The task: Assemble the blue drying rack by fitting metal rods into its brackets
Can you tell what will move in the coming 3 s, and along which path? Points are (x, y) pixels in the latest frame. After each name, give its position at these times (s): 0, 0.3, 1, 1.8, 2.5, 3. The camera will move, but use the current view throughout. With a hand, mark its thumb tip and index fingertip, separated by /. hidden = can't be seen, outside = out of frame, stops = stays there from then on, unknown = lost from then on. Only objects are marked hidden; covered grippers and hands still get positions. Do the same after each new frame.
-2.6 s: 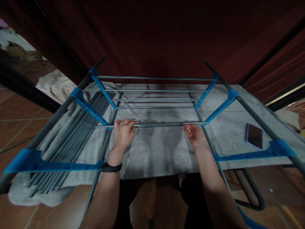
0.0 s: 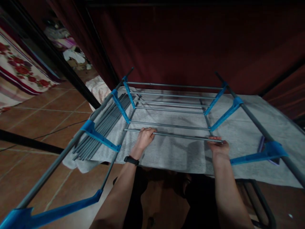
gray metal rod: (172, 135) (171, 137) (171, 135) (167, 133) (166, 130) (164, 131)
left hand: (154, 135)/(156, 134) (151, 135)/(153, 135) (136, 132)/(139, 131) (134, 132)/(133, 130) (129, 125)/(126, 122) unknown

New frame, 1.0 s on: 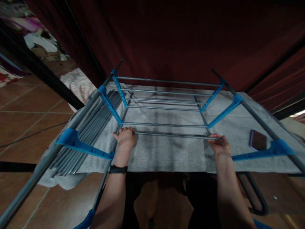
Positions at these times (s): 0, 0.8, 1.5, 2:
gray metal rod: (169, 135) (166, 134) (165, 130) (161, 131)
left hand: (131, 134)/(134, 133) (128, 135)/(127, 133) (123, 128)/(119, 124) unknown
right hand: (222, 136)/(222, 137) (219, 135)/(220, 134) (218, 135)/(218, 133) (216, 133)/(215, 134)

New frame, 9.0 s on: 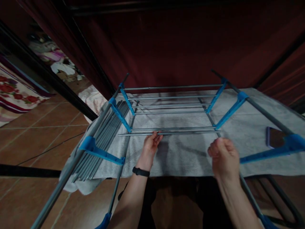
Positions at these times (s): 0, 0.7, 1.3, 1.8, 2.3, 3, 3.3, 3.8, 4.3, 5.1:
gray metal rod: (168, 133) (174, 135) (176, 135) (175, 135) (174, 134) (171, 134) (169, 134) (173, 134) (174, 133) (170, 133)
left hand: (157, 132)/(156, 133) (157, 134)/(157, 134) (137, 135)/(134, 134) (133, 133)/(128, 133) (129, 134)/(127, 132) (140, 132)/(142, 132) (155, 132)/(156, 132) (169, 133)/(168, 134) (173, 133)/(173, 133) (177, 133)/(177, 137)
right hand: (213, 138)/(213, 145) (215, 136)/(216, 132) (224, 136)/(224, 132) (226, 138)/(226, 132) (224, 136)/(225, 133) (223, 133)/(223, 133) (221, 133)/(221, 132) (213, 133)/(213, 130) (198, 131)/(200, 131) (190, 132)/(193, 131)

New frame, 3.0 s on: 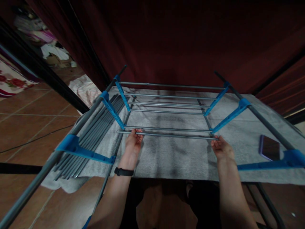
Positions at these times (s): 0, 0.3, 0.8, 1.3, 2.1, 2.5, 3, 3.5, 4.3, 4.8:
gray metal rod: (167, 135) (164, 135) (169, 135) (169, 134) (165, 134) (170, 134) (169, 138) (171, 141) (174, 143) (175, 143)
left hand: (134, 130)/(136, 130) (150, 131)/(151, 132) (165, 134)/(163, 135) (169, 135)/(168, 135) (172, 135)/(172, 139) (176, 144)/(178, 145) (169, 144)/(176, 138) (169, 147)/(176, 141) (171, 148)/(179, 143) (172, 149)/(180, 144)
right hand: (219, 138)/(219, 138) (217, 138)/(217, 137) (208, 137)/(210, 135) (194, 134)/(196, 135) (186, 135)/(189, 134) (188, 133)/(190, 134) (188, 137)/(188, 135) (197, 139)/(197, 135) (224, 146)/(219, 138) (230, 148)/(228, 142)

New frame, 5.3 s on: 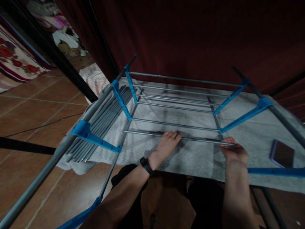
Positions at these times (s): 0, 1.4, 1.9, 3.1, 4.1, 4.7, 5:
gray metal rod: (176, 137) (172, 132) (170, 132) (169, 131) (188, 131) (192, 131) (189, 130)
left hand: (175, 141)/(180, 137) (175, 134)/(174, 134) (173, 134)/(173, 133) (175, 134)/(174, 132) (166, 130)/(168, 129) (159, 127)/(161, 126) (153, 125)/(155, 124)
right hand: (234, 145)/(236, 141) (227, 138)/(230, 137) (226, 138)/(228, 136) (221, 133)/(223, 132) (225, 136)/(226, 134) (230, 139)/(233, 138) (228, 138)/(231, 136)

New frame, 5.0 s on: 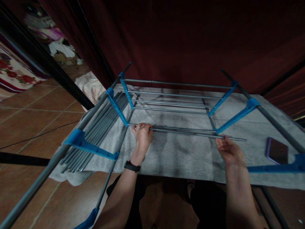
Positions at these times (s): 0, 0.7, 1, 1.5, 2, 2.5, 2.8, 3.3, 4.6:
gray metal rod: (186, 133) (177, 131) (180, 131) (180, 132) (177, 132) (174, 131) (174, 131) (167, 120) (200, 113)
left hand: (150, 130)/(152, 129) (140, 126)/(139, 122) (141, 125)/(137, 119) (139, 124)/(133, 120) unknown
right hand: (224, 139)/(227, 137) (228, 143)/(231, 139) (228, 142)/(230, 139) (230, 141)/(234, 141) (226, 137)/(232, 136) (222, 137)/(224, 135) (222, 141)/(224, 138) (216, 142)/(220, 138) (201, 133)/(201, 131)

